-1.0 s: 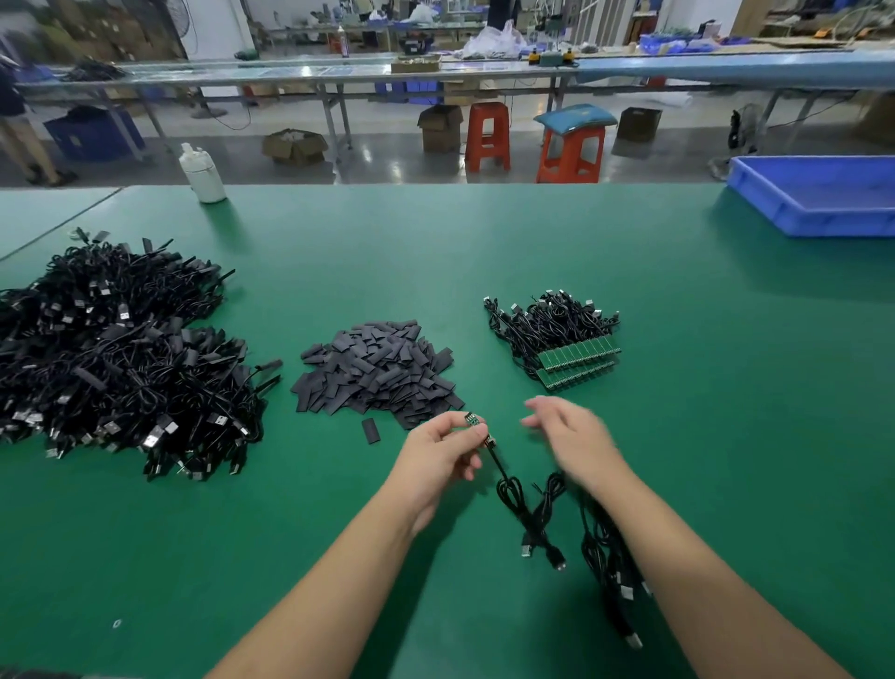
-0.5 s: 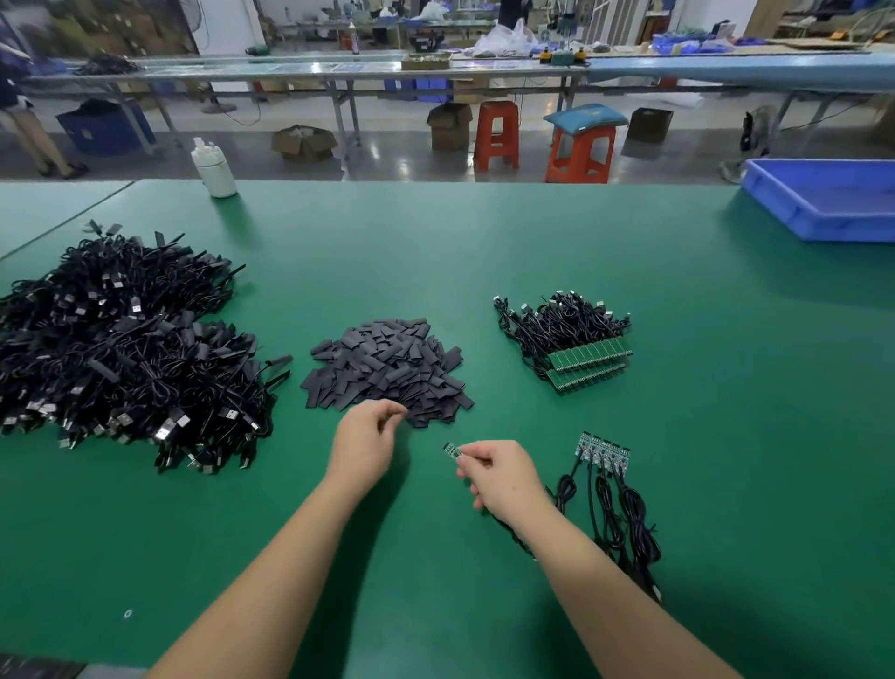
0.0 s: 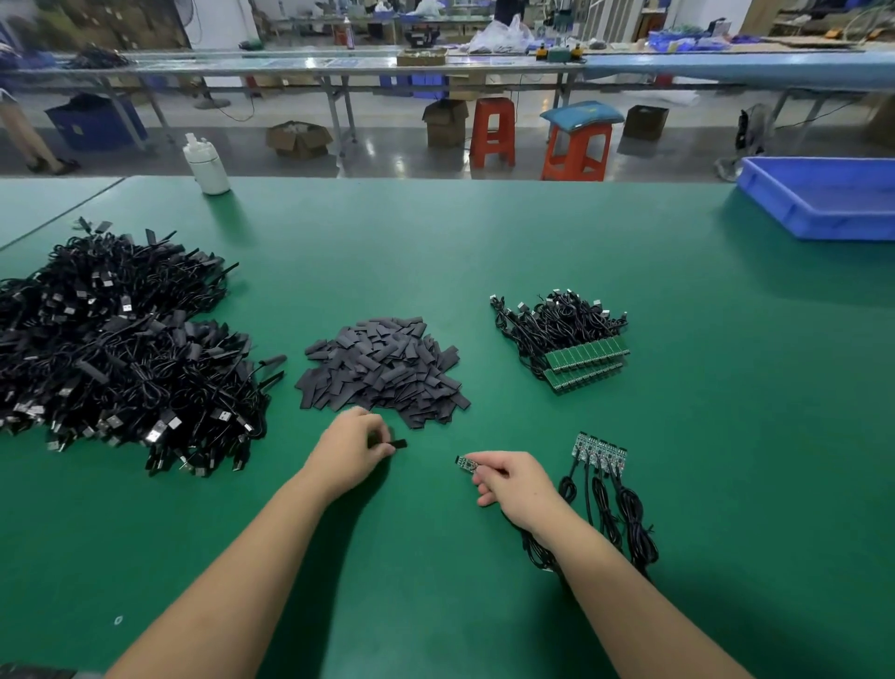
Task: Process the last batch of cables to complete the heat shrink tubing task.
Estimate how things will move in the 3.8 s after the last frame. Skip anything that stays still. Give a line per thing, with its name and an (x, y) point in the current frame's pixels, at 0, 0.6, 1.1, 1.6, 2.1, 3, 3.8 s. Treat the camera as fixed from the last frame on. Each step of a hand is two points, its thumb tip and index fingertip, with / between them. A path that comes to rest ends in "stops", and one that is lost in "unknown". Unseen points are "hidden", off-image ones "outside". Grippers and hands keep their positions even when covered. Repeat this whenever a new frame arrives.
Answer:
black USB cable with small circuit board: (531, 542) (534, 532) (536, 529) (541, 532) (542, 534) hidden (460, 453)
black heat shrink sleeve: (397, 444) (452, 460) (442, 454) (443, 458) (446, 464) (464, 480) (482, 373)
left hand: (393, 445)/(387, 445) (455, 466)/(457, 457) (448, 462)/(448, 451) (442, 460)/(447, 449) (444, 466)/(448, 459) (463, 479)/(473, 475) (470, 476)/(479, 470)
right hand: (486, 467)/(468, 453) (484, 466)/(472, 456) (476, 456)/(461, 444) (478, 458)/(462, 449) (475, 462)/(457, 448) (477, 468)/(460, 434) (474, 396)/(465, 387)

